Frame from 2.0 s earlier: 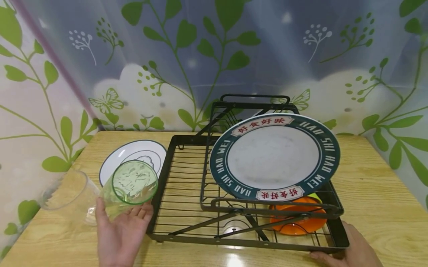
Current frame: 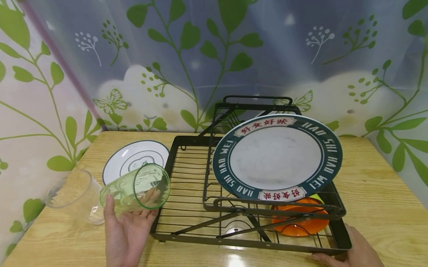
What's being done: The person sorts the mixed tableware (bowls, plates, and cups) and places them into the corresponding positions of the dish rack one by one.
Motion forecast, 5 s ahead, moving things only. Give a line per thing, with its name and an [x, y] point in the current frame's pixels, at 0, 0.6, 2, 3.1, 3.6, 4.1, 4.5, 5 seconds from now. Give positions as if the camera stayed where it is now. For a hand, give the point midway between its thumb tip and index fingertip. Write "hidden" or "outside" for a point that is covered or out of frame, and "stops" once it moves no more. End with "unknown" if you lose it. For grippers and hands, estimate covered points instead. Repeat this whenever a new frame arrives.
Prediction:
green translucent cup: [136, 191] [137, 191] [141, 193] [146, 193] [149, 193] [152, 194] [156, 194] [160, 195]
left hand: [127, 184] [130, 184] [134, 182] [146, 188] [151, 190] [153, 189] [155, 188] [159, 189]

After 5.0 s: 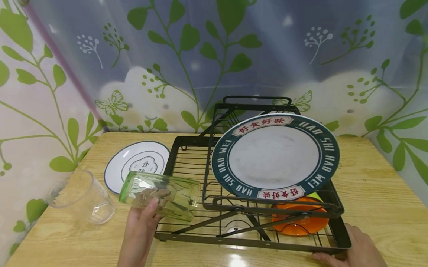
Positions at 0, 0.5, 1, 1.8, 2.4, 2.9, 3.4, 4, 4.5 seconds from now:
green translucent cup: [160, 194] [164, 195] [168, 195] [175, 198] [184, 200] [186, 202] stops
left hand: [160, 189] [163, 189] [166, 189] [178, 196] [186, 197] [188, 198] [188, 197] [172, 192] [107, 196]

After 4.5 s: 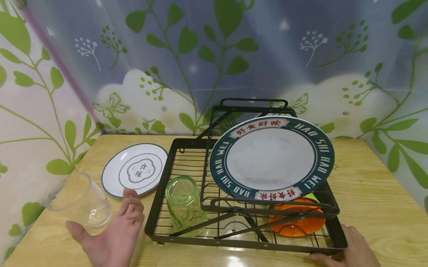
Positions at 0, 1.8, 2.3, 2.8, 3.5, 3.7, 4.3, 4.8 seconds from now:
clear plastic cup: [80, 200] hidden hidden [77, 195] [111, 183] [119, 183] [132, 177] [135, 174]

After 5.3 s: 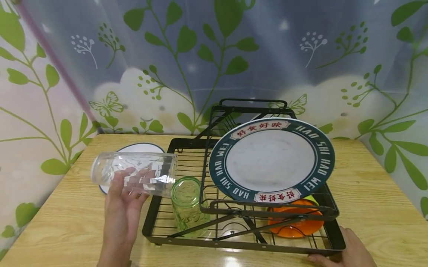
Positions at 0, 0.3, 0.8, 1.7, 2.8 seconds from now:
clear plastic cup: [135, 173] [136, 170] [146, 167] [164, 170] hidden
left hand: [132, 169] [131, 163] [142, 164] [165, 167] unknown

